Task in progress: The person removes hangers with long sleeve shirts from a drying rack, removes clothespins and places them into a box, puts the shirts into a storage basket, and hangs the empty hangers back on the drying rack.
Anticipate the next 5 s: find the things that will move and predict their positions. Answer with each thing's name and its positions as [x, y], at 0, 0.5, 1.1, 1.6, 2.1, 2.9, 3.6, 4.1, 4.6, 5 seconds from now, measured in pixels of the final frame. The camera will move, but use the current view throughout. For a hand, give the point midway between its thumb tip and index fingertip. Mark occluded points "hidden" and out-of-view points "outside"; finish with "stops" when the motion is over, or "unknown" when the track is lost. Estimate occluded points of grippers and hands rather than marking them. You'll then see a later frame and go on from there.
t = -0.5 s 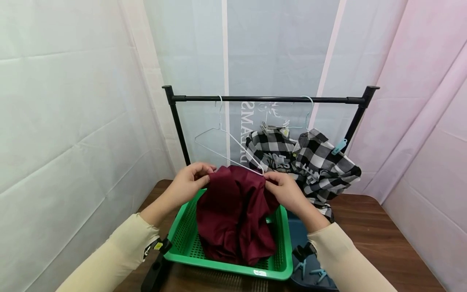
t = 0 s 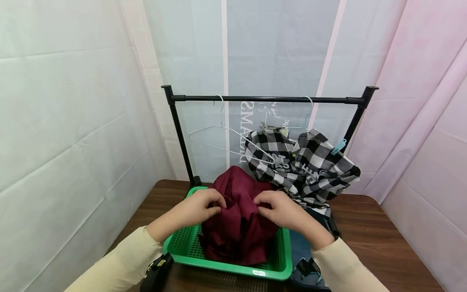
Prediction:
left hand: [226, 211] [239, 234] [232, 244] [231, 242] [232, 197] [230, 187] [228, 194] [227, 188] [224, 179] [218, 185]
right hand: [257, 211] [250, 239] [242, 245] [242, 244] [244, 217] [257, 187] [257, 194] [255, 184] [257, 183] [256, 191]

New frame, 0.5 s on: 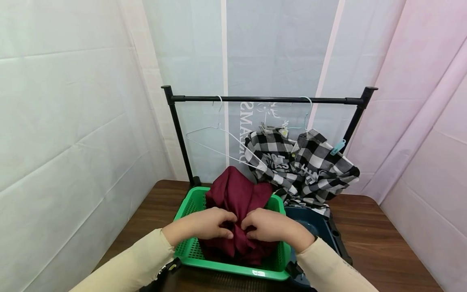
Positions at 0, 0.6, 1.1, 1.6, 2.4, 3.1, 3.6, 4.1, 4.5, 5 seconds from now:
left hand: [239, 235] [231, 244] [230, 242] [231, 197] [230, 188] [228, 195] [227, 189] [223, 180] [218, 185] [218, 211]
right hand: [249, 239] [241, 245] [242, 244] [244, 217] [256, 187] [256, 194] [254, 184] [257, 183] [255, 191] [261, 219]

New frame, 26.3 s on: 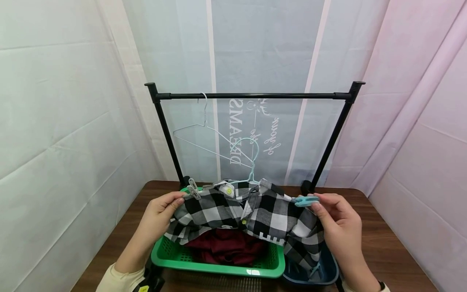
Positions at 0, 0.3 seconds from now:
light blue clothespin: [306, 201] [317, 197]
right hand: [321, 201] [330, 198]

